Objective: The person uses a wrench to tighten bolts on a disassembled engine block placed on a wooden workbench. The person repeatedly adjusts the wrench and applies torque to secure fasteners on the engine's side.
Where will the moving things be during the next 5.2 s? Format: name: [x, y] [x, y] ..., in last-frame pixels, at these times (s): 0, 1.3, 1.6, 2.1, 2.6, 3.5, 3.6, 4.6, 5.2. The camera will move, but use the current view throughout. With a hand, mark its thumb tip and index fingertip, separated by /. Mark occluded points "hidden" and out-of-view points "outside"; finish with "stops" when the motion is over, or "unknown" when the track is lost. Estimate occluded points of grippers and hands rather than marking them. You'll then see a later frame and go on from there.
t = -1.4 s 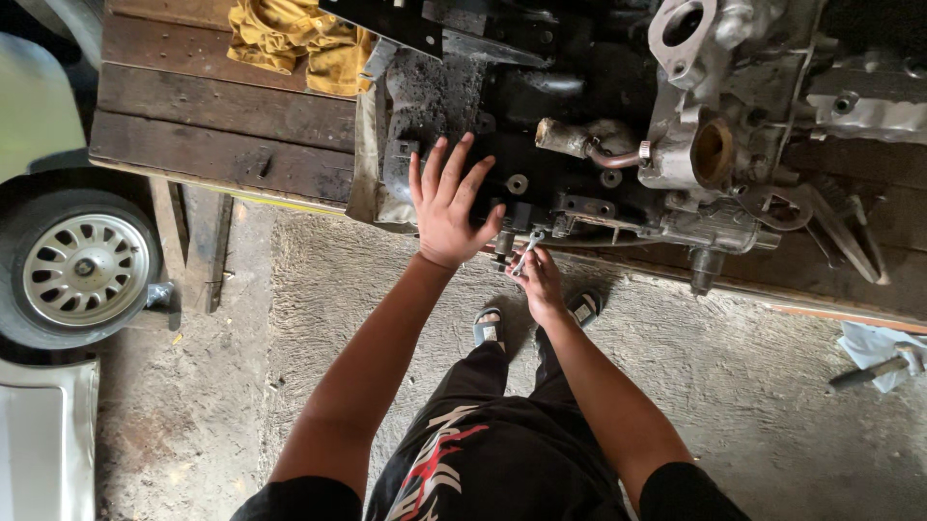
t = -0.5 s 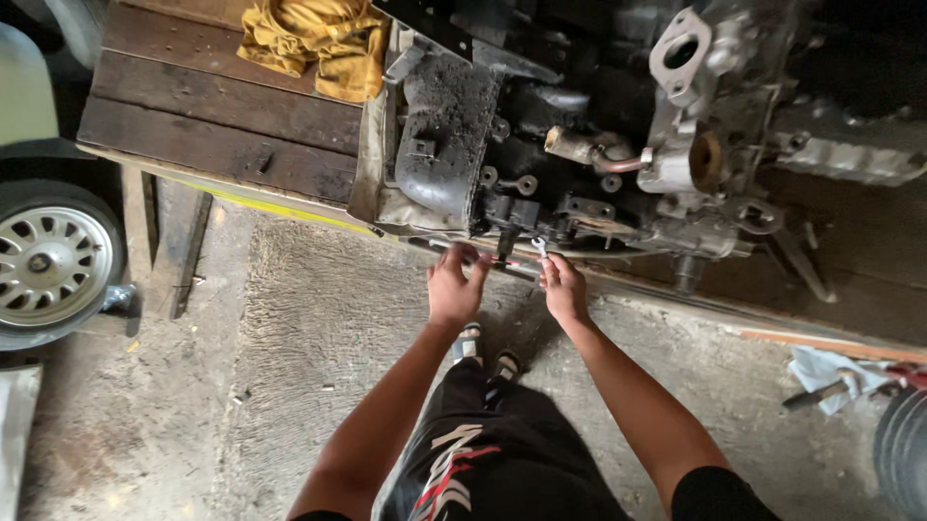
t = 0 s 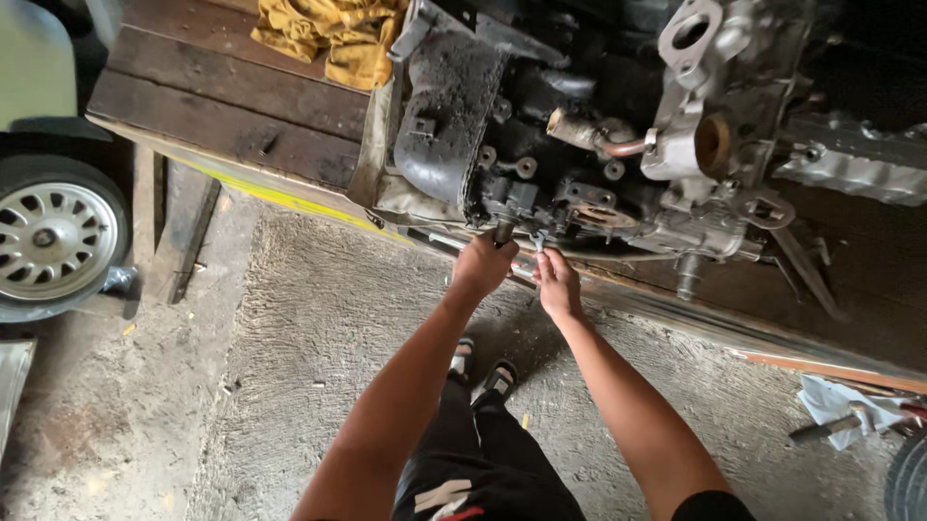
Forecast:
small silver combination wrench: [542, 252] [536, 243] [531, 244] [545, 235] [563, 265] [726, 323] [731, 314] [748, 262] [770, 261]
left hand: [515, 244]/[503, 239] [512, 243]/[505, 250] [509, 240]/[506, 243] [509, 241]/[506, 249] [516, 249]/[509, 250] [591, 301]/[585, 286] [590, 301]/[582, 287] [640, 304]/[636, 285] [637, 306]/[633, 284]
right hand: [540, 256]/[534, 255] [539, 247]/[542, 239] [529, 247]/[530, 241] [553, 241]/[552, 237] [570, 276]/[570, 266] [695, 334]/[692, 325] [694, 326]/[692, 316] [720, 285]/[723, 284] [701, 308]/[714, 301]

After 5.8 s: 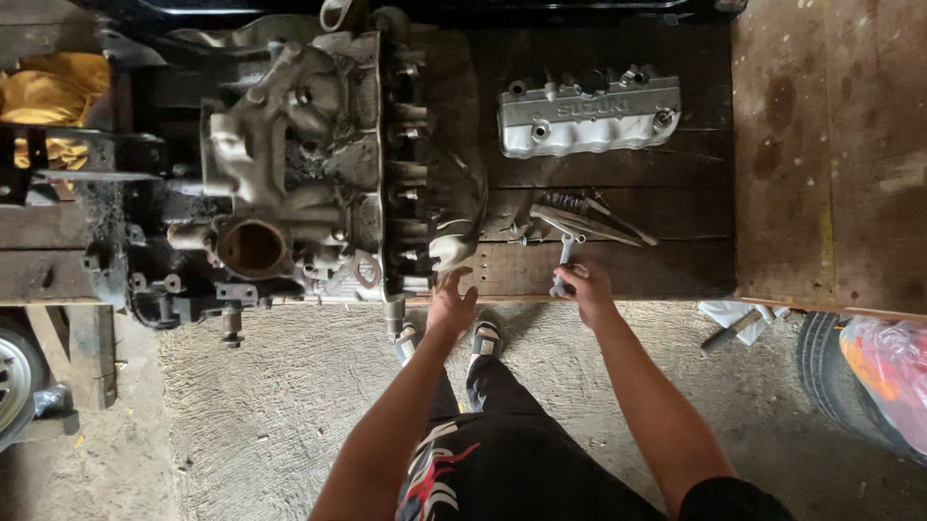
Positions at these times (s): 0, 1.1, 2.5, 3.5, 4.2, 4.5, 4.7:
larger silver combination wrench: [563, 263] [400, 307] [367, 280] [366, 277] [366, 280] [365, 277] [358, 282]
left hand: [474, 290]/[468, 269] [263, 323]/[265, 315] [288, 284]/[291, 301] [279, 298]/[284, 289] [283, 306]/[284, 296] [283, 304]/[282, 294] [281, 303]/[287, 299]
right hand: [559, 271]/[561, 268] [395, 312]/[401, 302] [359, 282]/[361, 276] [362, 278]/[363, 273] [363, 280]/[362, 273] [363, 279]/[366, 270] [352, 284]/[354, 277]

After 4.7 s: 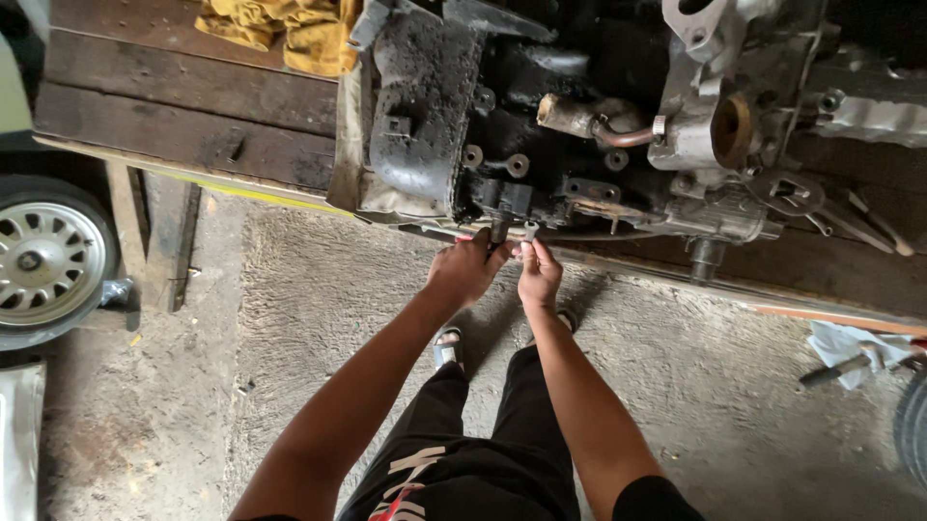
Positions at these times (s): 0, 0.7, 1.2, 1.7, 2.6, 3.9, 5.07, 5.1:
larger silver combination wrench: [530, 243] [536, 246] [535, 249] [535, 248] [531, 246] [548, 232] [555, 240] [557, 242]
right hand: [525, 245]/[524, 237] [534, 249]/[536, 238] [531, 261]/[526, 252] [530, 256]/[524, 249] [527, 255]/[520, 251] [549, 239]/[549, 232] [564, 247]/[571, 246] [564, 255]/[572, 251]

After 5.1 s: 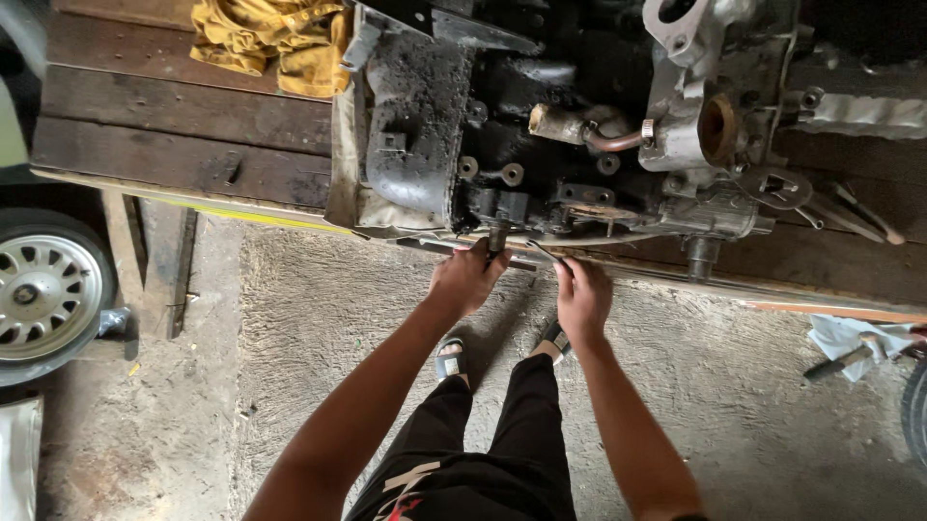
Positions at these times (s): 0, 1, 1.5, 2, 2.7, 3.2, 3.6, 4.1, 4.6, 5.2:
larger silver combination wrench: [550, 255] [520, 250] [538, 243] [554, 243] [539, 251] [539, 254] [528, 258] [528, 251] [538, 239] [542, 243]
left hand: [511, 251]/[489, 251] [512, 247]/[486, 244] [508, 255]/[506, 239] [431, 221]/[404, 211] [474, 176]/[446, 129] [420, 161]/[402, 124] [463, 265]/[441, 244] [495, 271]/[486, 271] [489, 268]/[483, 269] [497, 260]/[482, 254]
right hand: [558, 267]/[565, 264] [521, 251]/[521, 245] [530, 241]/[533, 234] [563, 250]/[570, 250] [540, 258]/[541, 257] [540, 259]/[539, 260] [529, 261]/[530, 260] [528, 255]/[527, 254] [539, 240]/[540, 234] [554, 259]/[555, 245]

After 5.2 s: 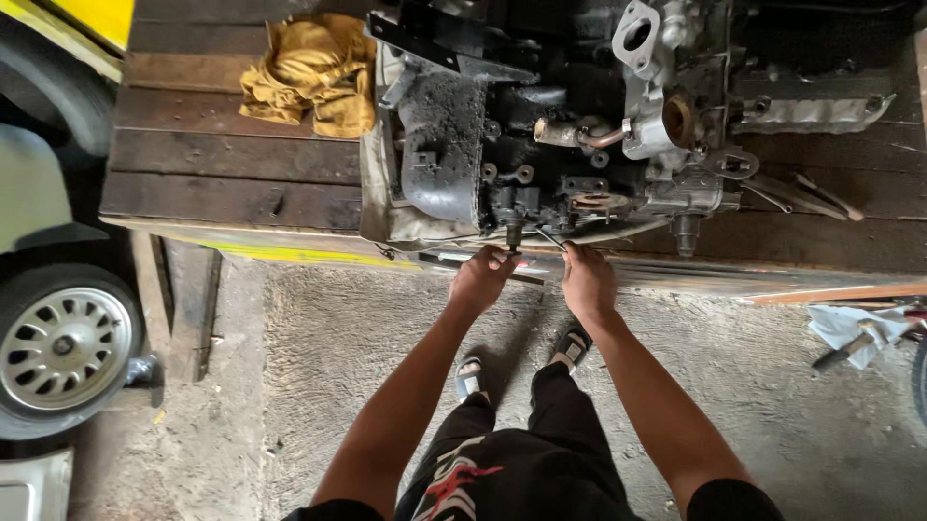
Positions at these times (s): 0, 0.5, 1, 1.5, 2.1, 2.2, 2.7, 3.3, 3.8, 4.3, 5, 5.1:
larger silver combination wrench: [555, 242] [562, 254] [543, 245] [543, 244] [565, 231] [558, 233] [574, 262] [540, 254] [537, 252] [550, 246] [569, 238] [571, 245]
right hand: [566, 255]/[566, 243] [565, 261]/[566, 255] [545, 252]/[542, 252] [543, 246]/[546, 241] [566, 236]/[572, 234] [563, 238]/[567, 236] [570, 268]/[569, 270] [541, 255]/[539, 254] [536, 251]/[537, 248] [545, 248]/[542, 247] [582, 254]/[581, 242] [585, 258]/[585, 257]

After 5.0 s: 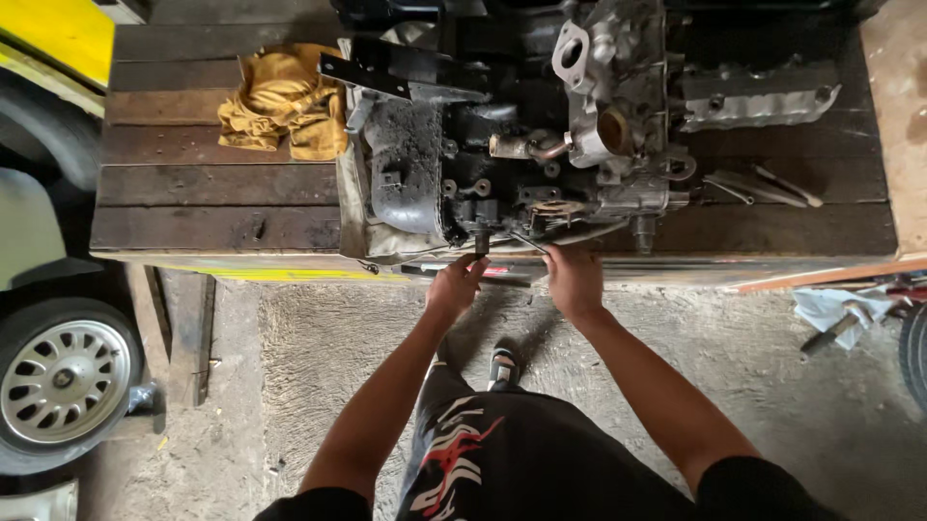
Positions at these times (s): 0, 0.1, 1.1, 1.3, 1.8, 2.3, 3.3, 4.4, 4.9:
larger silver combination wrench: [533, 245] [540, 250] [522, 247] [520, 242] [534, 238] [537, 254] [517, 259] [528, 237] [552, 255]
right hand: [546, 258]/[545, 248] [553, 262]/[553, 261] [521, 249]/[527, 245] [524, 248]/[529, 243] [540, 242]/[549, 245] [551, 262]/[551, 260] [515, 259]/[518, 253] [536, 240]/[539, 236] [547, 259]/[549, 252]

